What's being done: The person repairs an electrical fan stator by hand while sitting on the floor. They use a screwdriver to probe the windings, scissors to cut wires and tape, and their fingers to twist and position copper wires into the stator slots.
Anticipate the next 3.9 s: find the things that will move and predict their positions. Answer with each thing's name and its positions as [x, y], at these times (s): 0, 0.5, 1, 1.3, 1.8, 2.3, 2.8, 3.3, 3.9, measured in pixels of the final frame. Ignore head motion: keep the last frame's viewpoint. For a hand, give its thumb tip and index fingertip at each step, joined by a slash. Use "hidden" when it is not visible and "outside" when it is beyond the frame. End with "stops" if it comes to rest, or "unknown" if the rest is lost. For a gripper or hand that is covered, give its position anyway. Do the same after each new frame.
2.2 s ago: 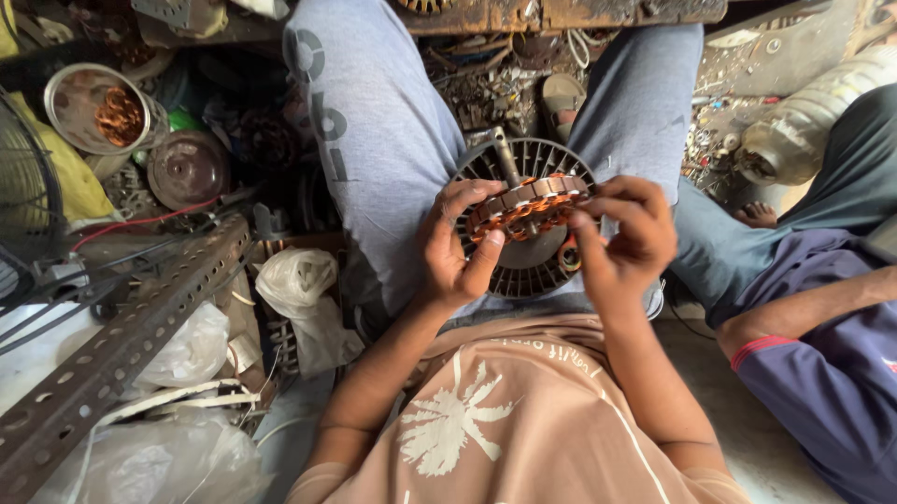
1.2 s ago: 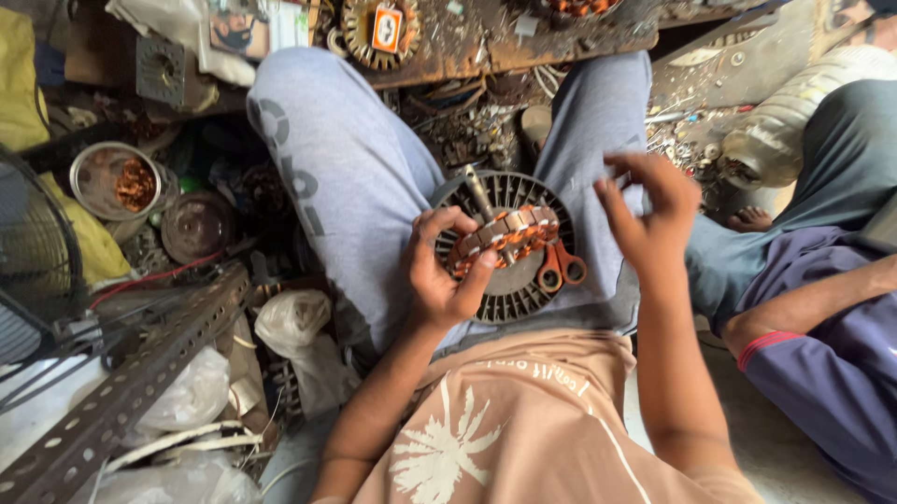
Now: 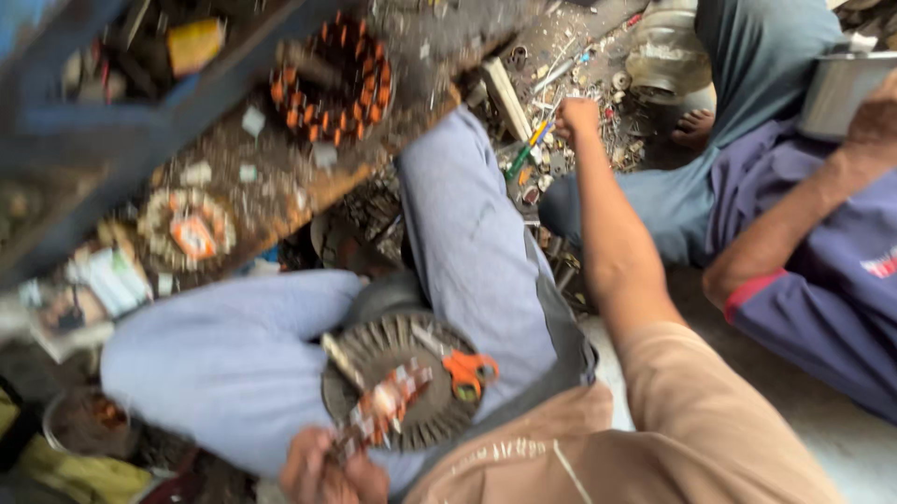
copper-wound fan stator with shaft: [384, 406] [404, 415] [425, 424] [386, 425] [368, 481] [358, 479] [357, 464] [354, 466] [360, 452]
blue-handled screwdriver: hidden hidden hidden [707, 197] [489, 502] outside [433, 495] stops
right hand: [551, 85]/[546, 88] [561, 179]/[562, 186] [591, 132]/[593, 131] [702, 187]/[700, 183] [493, 501]/[495, 497] [444, 500]/outside [432, 489]/outside stops

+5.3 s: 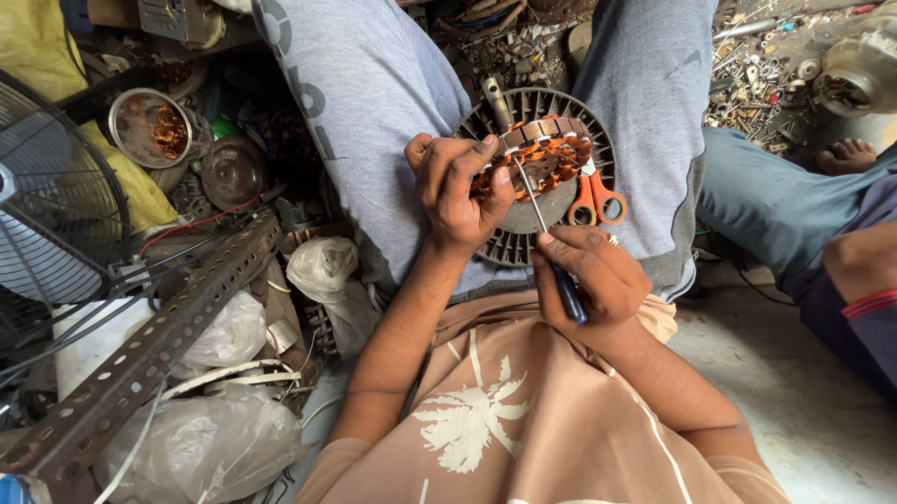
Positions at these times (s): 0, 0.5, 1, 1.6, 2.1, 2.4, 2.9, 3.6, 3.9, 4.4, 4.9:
blue-handled screwdriver: [549, 241] [551, 232] [582, 237] [569, 229] [571, 228] [574, 232] [566, 231] [577, 222] [576, 228] [571, 229] [613, 243]
left hand: [506, 164]/[493, 139] [505, 164]/[493, 138] [508, 161]/[495, 135] [507, 158]/[494, 132] [510, 158]/[495, 134] [515, 157]/[499, 134] [520, 154]/[500, 134] [519, 150]/[497, 143] [521, 150]/[498, 141] [521, 153]/[498, 141] [492, 179]/[475, 136]
right hand: [543, 245]/[547, 236] [543, 234]/[550, 230] [576, 243]/[582, 235] [555, 231]/[567, 224] [560, 234]/[569, 227] [563, 236]/[572, 232] [557, 235]/[565, 229] [571, 234]/[576, 222] [563, 234]/[572, 228] [563, 239]/[571, 230] [604, 262]/[610, 237]

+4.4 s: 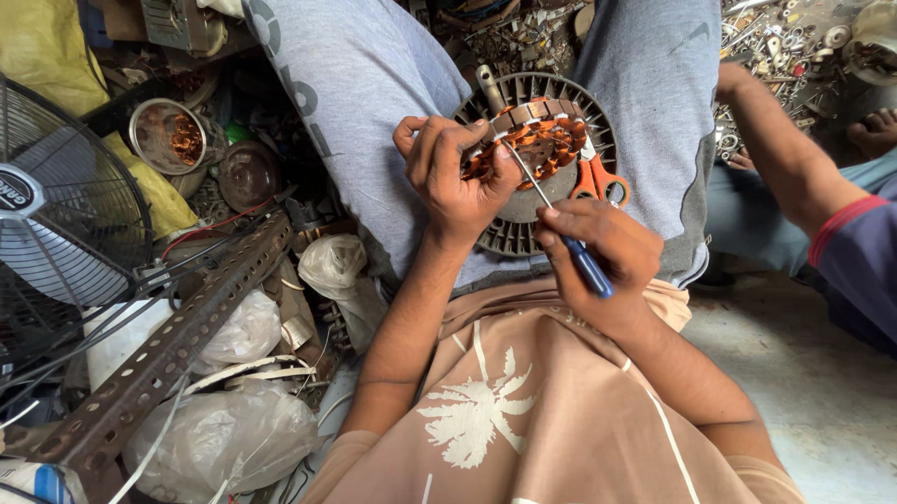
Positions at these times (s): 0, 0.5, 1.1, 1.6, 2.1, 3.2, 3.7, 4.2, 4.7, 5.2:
copper-wound fan stator with shaft: [528, 141] [526, 143] [524, 146] [522, 147] [520, 145] [506, 150] stops
blue-handled screwdriver: [556, 217] [601, 230] [584, 222] [579, 221] [577, 221] [531, 234] [528, 229] [517, 233] [508, 233] [521, 239]
left hand: [504, 143]/[481, 132] [476, 170]/[457, 128] [503, 147]/[480, 135] [462, 162]/[466, 143] [480, 165]/[475, 153] [467, 168]/[460, 161] [462, 175]/[458, 158] [461, 165]/[459, 146] [462, 161]/[455, 143] [464, 160]/[459, 150]
right hand: [549, 228]/[556, 218] [592, 249]/[598, 224] [573, 234]/[582, 219] [569, 236]/[578, 221] [569, 236]/[577, 222] [526, 237]/[525, 232] [525, 231]/[522, 228] [513, 237]/[509, 232] [505, 238]/[498, 229] [518, 244]/[514, 239]

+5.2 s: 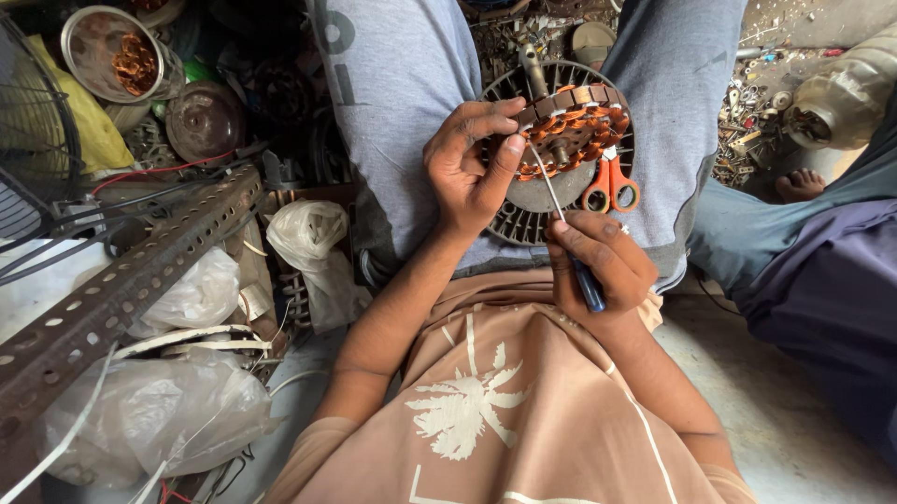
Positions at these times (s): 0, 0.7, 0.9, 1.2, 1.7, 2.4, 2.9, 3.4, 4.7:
right hand: [556, 231]/[562, 224] [548, 224]/[553, 216] [550, 228]/[554, 222] [550, 223]/[553, 217] [546, 220]/[550, 209] [550, 224]/[556, 211] [543, 220]/[549, 208] [551, 229]/[558, 218] [554, 225]/[557, 218]

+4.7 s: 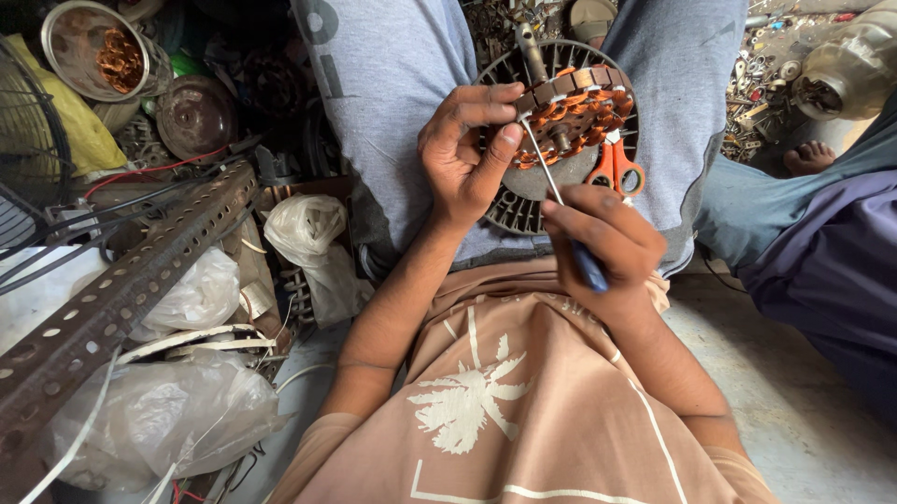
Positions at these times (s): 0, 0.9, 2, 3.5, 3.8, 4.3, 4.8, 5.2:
copper-wound fan stator with shaft: [568, 115] [569, 113] [597, 93] [603, 94] [601, 94] [598, 94] stops
blue-handled screwdriver: [562, 204] [698, 193] [643, 204] [625, 181] [629, 195] [626, 185] [623, 183] [612, 181]
left hand: [511, 127]/[507, 113] [561, 127]/[542, 78] [584, 100]/[571, 42] [576, 100]/[565, 37] [578, 99]/[560, 39] [577, 101]/[570, 56] [578, 102]/[574, 78] [577, 99]/[573, 75]
right hand: [553, 215]/[555, 208] [712, 237]/[694, 190] [641, 223]/[637, 202] [608, 183]/[613, 173] [621, 201]/[622, 187] [616, 195]/[619, 181] [613, 193]/[615, 179] [599, 187]/[605, 172]

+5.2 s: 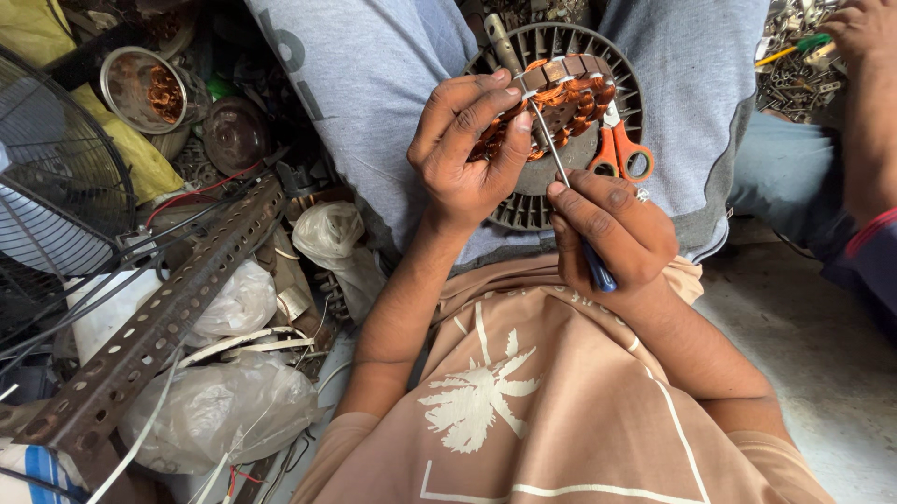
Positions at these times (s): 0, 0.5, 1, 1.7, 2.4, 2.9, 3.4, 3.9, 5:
blue-handled screwdriver: [570, 195] [570, 197] [585, 201] [569, 199] [577, 206] [590, 197] [584, 196] [602, 197] [676, 176]
right hand: [561, 201]/[558, 189] [560, 208]/[559, 194] [578, 216]/[580, 205] [558, 206]/[558, 188] [576, 221]/[569, 207] [577, 207]/[578, 196] [571, 208]/[573, 195] [592, 207]/[593, 199] [653, 189]/[653, 183]

